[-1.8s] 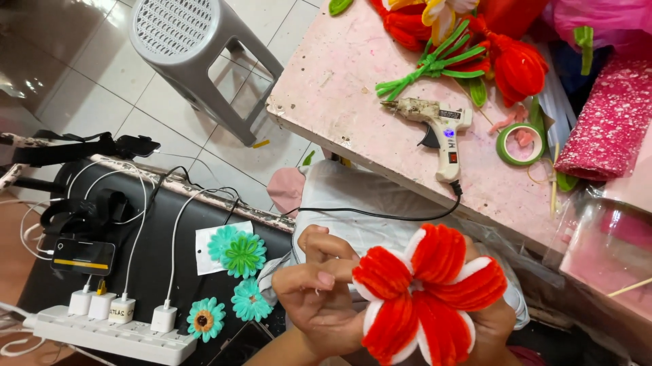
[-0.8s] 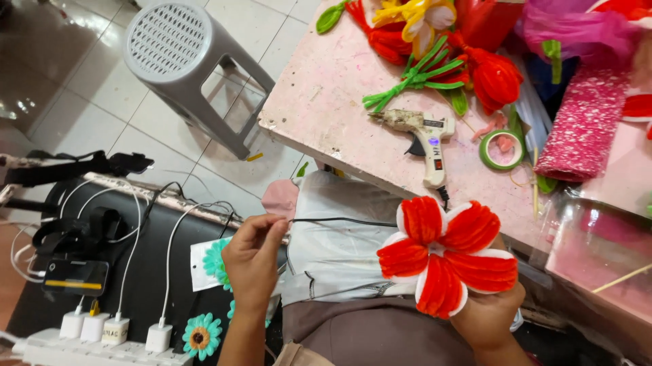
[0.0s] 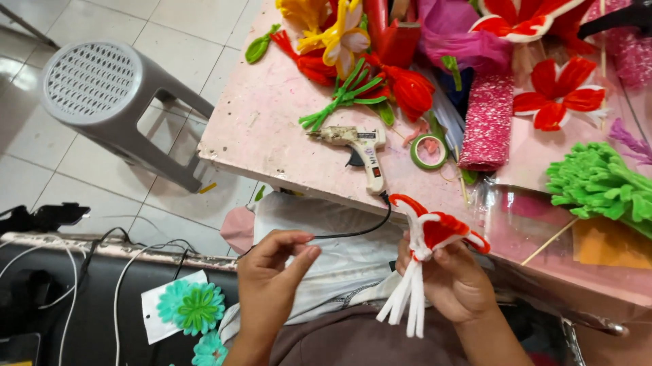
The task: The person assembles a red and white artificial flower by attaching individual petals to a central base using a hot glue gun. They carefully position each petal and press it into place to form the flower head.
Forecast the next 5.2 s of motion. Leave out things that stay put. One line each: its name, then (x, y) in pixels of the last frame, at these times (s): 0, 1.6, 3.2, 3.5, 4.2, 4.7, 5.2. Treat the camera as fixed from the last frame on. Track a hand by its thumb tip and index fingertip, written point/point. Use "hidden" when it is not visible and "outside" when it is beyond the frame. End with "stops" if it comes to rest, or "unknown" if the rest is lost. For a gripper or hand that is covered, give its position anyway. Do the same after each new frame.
red and white pipe-cleaner flower: (433, 232) hidden hidden (640, 20) (577, 40) stops
left hand: (318, 250)/(311, 238) (361, 268)/(364, 265) (305, 238)/(303, 243) (265, 245)/(268, 231) (313, 253)/(313, 248) (347, 291)/(346, 284) (355, 296)/(324, 254)

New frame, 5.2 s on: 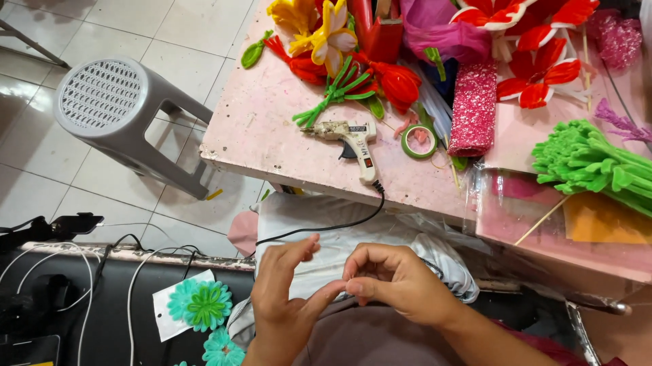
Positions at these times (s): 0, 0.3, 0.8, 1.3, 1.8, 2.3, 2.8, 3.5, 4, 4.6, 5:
left hand: (345, 279)/(313, 239) (361, 309)/(304, 221) (370, 307)/(340, 224) (364, 288)/(392, 249) (369, 281)/(354, 258) (338, 233)/(343, 229) (367, 226)/(364, 232) (344, 241)/(373, 245) (296, 250)/(365, 238) (357, 279)/(372, 254) (359, 279)/(365, 267)
right hand: (347, 284)/(347, 282) (357, 312)/(363, 306) (417, 247)/(409, 250) (379, 232)/(367, 227) (391, 240)/(402, 239) (436, 209)/(409, 222) (423, 238)/(374, 242) (368, 249)/(367, 235) (371, 250)/(367, 242) (360, 263)/(364, 261) (393, 240)/(393, 262)

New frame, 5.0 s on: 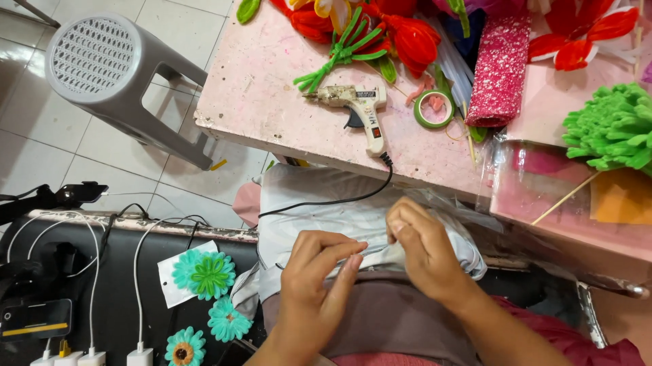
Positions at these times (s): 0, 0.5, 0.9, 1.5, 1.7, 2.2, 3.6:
closed red pipe-cleaner flower: (415, 43) (415, 43) (415, 43) (415, 43) (415, 43) (415, 43) (431, 28)
left hand: (358, 261)/(364, 248) (362, 261)/(343, 264) (369, 284)/(325, 266) (356, 248)/(363, 242) (370, 251)/(361, 235) (352, 226)/(348, 230) (410, 16)/(425, 8)
right hand: (396, 219)/(395, 241) (369, 262)/(361, 258) (372, 287)/(376, 281) (381, 242)/(377, 248) (374, 243)/(376, 249) (366, 234)/(359, 240) (458, 227)/(475, 230)

